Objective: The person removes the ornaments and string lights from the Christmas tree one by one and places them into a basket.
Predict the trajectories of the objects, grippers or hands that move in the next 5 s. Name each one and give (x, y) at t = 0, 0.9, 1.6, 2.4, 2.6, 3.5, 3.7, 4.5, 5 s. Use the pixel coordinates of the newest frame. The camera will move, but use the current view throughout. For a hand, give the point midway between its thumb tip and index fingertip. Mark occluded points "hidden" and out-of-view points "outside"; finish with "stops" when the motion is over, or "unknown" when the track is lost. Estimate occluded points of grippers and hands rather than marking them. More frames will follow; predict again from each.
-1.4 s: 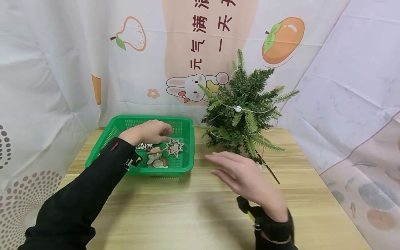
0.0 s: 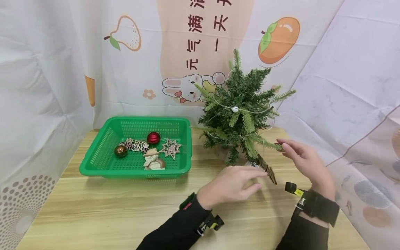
large wooden Merry Christmas sign: (267, 169) (267, 169) (264, 166) (262, 161) (262, 160) (267, 158) (268, 157) (269, 155) (265, 154)
left hand: (269, 180) (273, 173) (277, 175) (273, 173) (272, 171) (271, 167) (269, 165) (261, 159) (253, 154)
right hand: (285, 144) (264, 154) (266, 152) (274, 147) (277, 144) (286, 139) (288, 138) (298, 140) (298, 144)

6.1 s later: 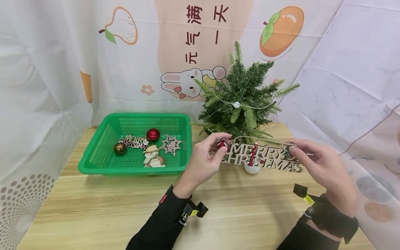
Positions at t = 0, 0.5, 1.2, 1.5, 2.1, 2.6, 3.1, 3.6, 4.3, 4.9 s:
large wooden Merry Christmas sign: (258, 156) (231, 155) (207, 159) (204, 160) hidden (139, 160) (140, 149) (155, 148) (159, 150) (160, 150)
left hand: (232, 144) (214, 149) (197, 156) (195, 156) (170, 148) (143, 141) (142, 142) (146, 148) (143, 155) (144, 154)
right hand: (294, 148) (267, 146) (238, 149) (233, 149) (227, 146) (199, 167) (177, 175) stops

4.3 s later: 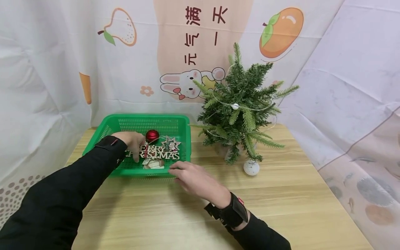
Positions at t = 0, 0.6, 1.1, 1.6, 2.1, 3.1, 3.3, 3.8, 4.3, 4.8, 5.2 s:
left hand: (142, 157) (143, 156) (143, 158) (146, 157) (148, 151) (191, 146) (201, 150) (232, 172) (255, 189) (257, 186) (254, 180)
right hand: (173, 177) (173, 177) (173, 177) (173, 177) (173, 178) (247, 149) (267, 152) (261, 162) (264, 161) (261, 160) (261, 161)

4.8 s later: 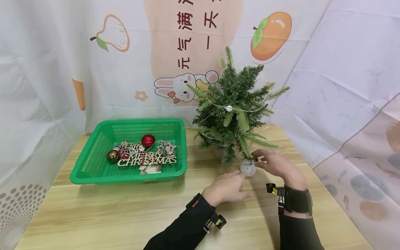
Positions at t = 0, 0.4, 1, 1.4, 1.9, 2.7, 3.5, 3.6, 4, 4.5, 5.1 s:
left hand: (253, 186) (251, 180) (249, 173) (249, 173) (249, 172) (248, 171) (251, 173) stops

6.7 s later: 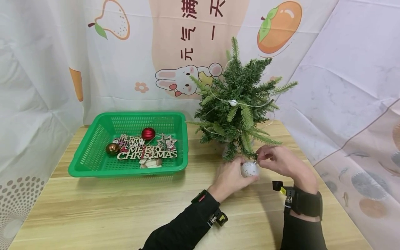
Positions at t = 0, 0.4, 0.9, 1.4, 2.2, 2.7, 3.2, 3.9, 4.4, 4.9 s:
right hand: (263, 165) (264, 162) (265, 164) (260, 162) (261, 158) (259, 162) (261, 158) (265, 156) (265, 159) (267, 163)

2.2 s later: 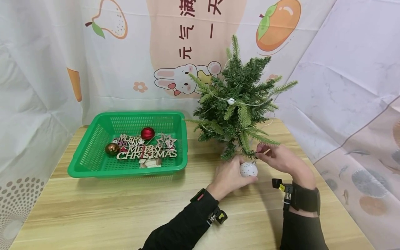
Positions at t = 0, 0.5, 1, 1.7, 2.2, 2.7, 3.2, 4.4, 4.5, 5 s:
white speckled ball ornament: (249, 170) (250, 170) (249, 167) (249, 166) (249, 168) (249, 170) (251, 173) (177, 165) (166, 158) (134, 143)
left hand: (256, 172) (257, 174) (257, 168) (257, 166) (257, 168) (257, 169) (259, 173) (184, 169) (172, 162) (141, 145)
right hand: (261, 157) (258, 161) (261, 157) (264, 155) (265, 157) (267, 162) (272, 165) (216, 164) (209, 168) (181, 168)

